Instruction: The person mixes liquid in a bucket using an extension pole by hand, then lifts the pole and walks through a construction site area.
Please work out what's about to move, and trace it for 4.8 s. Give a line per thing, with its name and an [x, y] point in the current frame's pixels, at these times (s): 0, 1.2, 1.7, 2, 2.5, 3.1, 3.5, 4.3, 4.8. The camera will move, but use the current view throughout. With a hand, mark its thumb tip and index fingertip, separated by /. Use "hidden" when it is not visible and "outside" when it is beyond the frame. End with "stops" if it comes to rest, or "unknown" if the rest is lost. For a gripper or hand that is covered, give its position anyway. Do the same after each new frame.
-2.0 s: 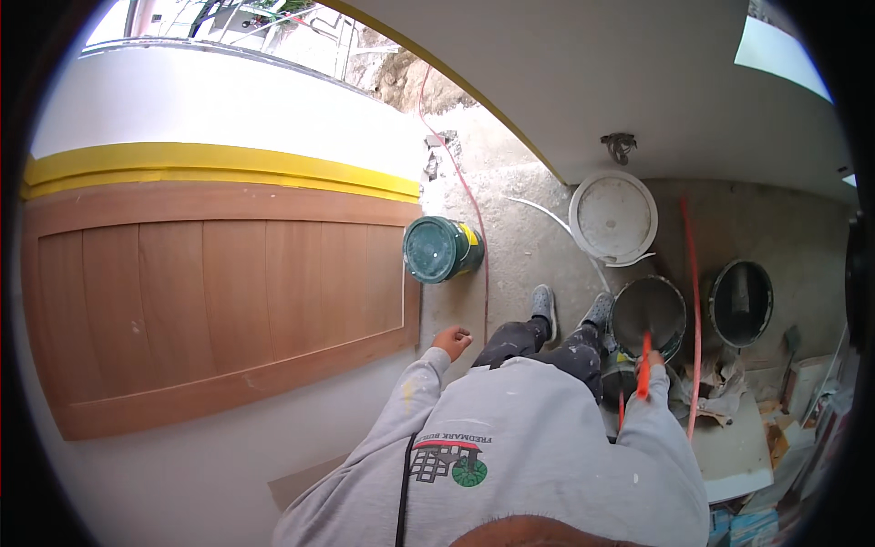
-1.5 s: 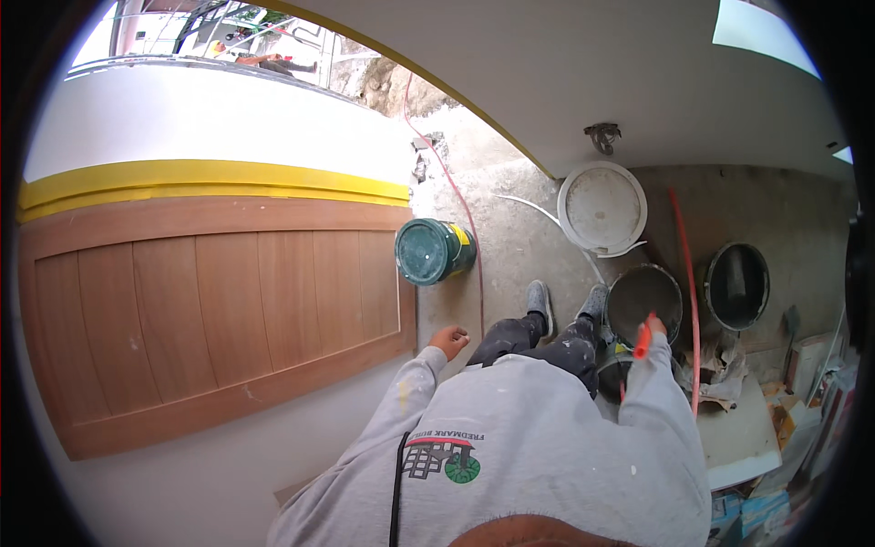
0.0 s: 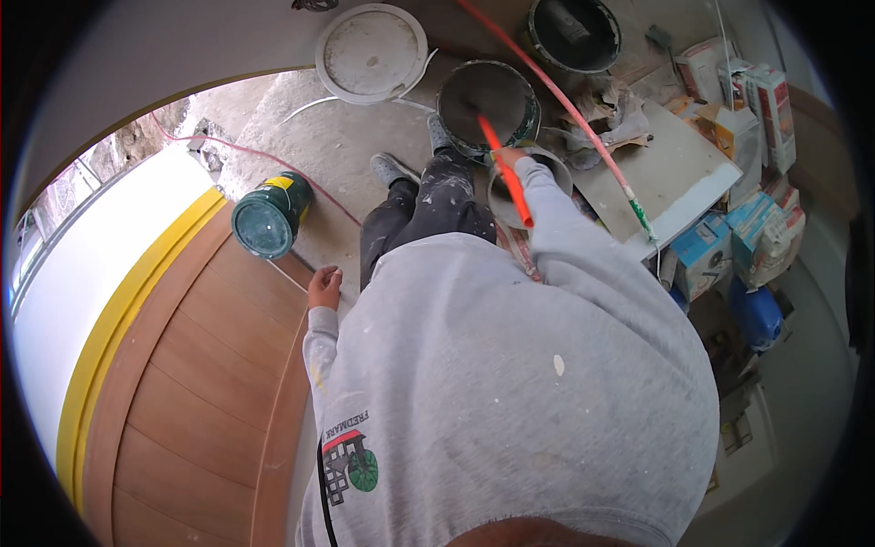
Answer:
orange mixing pole: [505, 167] [548, 219] [544, 257] [529, 211] [534, 189] [542, 189] [535, 161] [523, 161] [529, 152]
left hand: [340, 271]/[337, 268] [336, 222]/[336, 219] [333, 234]/[334, 234] [331, 243]/[333, 244] [333, 247]/[334, 246] [342, 227]/[340, 226] [341, 239]/[339, 237] [331, 258]/[328, 255] [324, 265]/[321, 262]
right hand: [494, 145]/[496, 154] [544, 190]/[541, 196] [558, 243]/[552, 241] [527, 191]/[527, 195] [526, 166]/[524, 171] [533, 163]/[530, 170] [520, 134]/[517, 139] [508, 138]/[508, 146] [508, 133]/[508, 141]

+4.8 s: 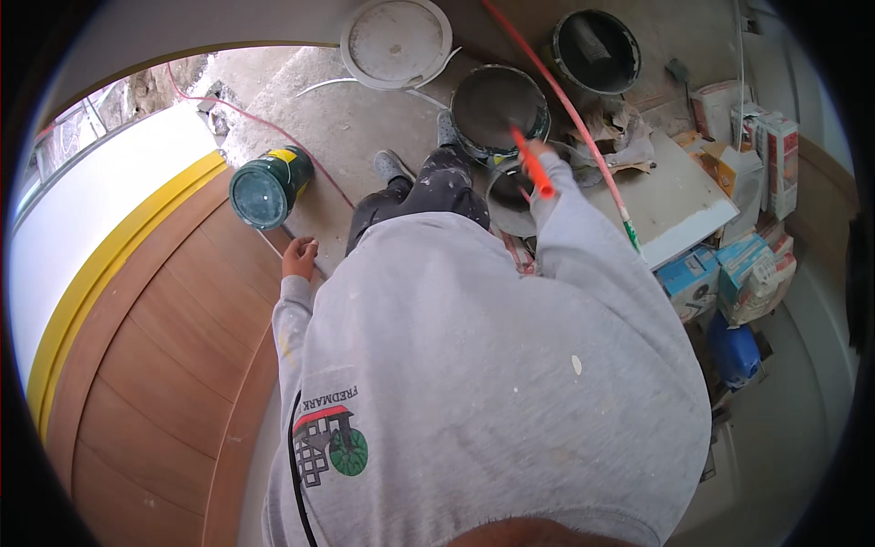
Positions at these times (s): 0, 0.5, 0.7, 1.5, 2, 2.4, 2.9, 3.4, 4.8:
orange mixing pole: [530, 161] [534, 156] [493, 158] [522, 174] hidden hidden hidden hidden hidden
left hand: [316, 242]/[313, 240] [313, 242]/[311, 238] [315, 242]/[312, 239] [255, 230]/[256, 229] [245, 189]/[247, 190] [195, 136]/[196, 137] [175, 53]/[176, 51] outside unknown
right hand: [513, 140]/[512, 148] [511, 136]/[509, 145] [483, 134]/[482, 143] [418, 183]/[422, 186] [299, 78]/[315, 84] [210, 49]/[236, 48] outside/[269, 2] outside unknown

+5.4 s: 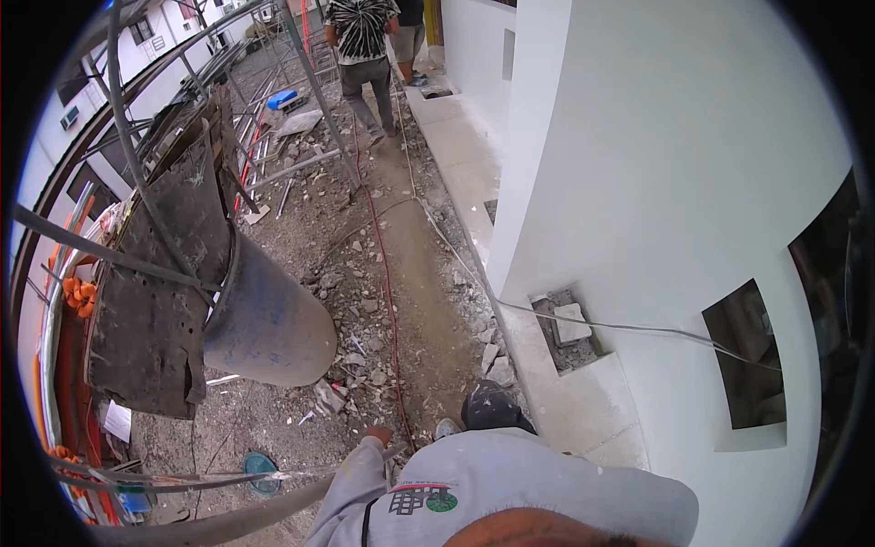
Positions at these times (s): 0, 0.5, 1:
left hand: [398, 435]/[399, 429] [375, 325]/[375, 324] [362, 227]/[359, 232]
right hand: [547, 460]/[553, 456] [481, 276]/[487, 281] [452, 185]/[455, 191]

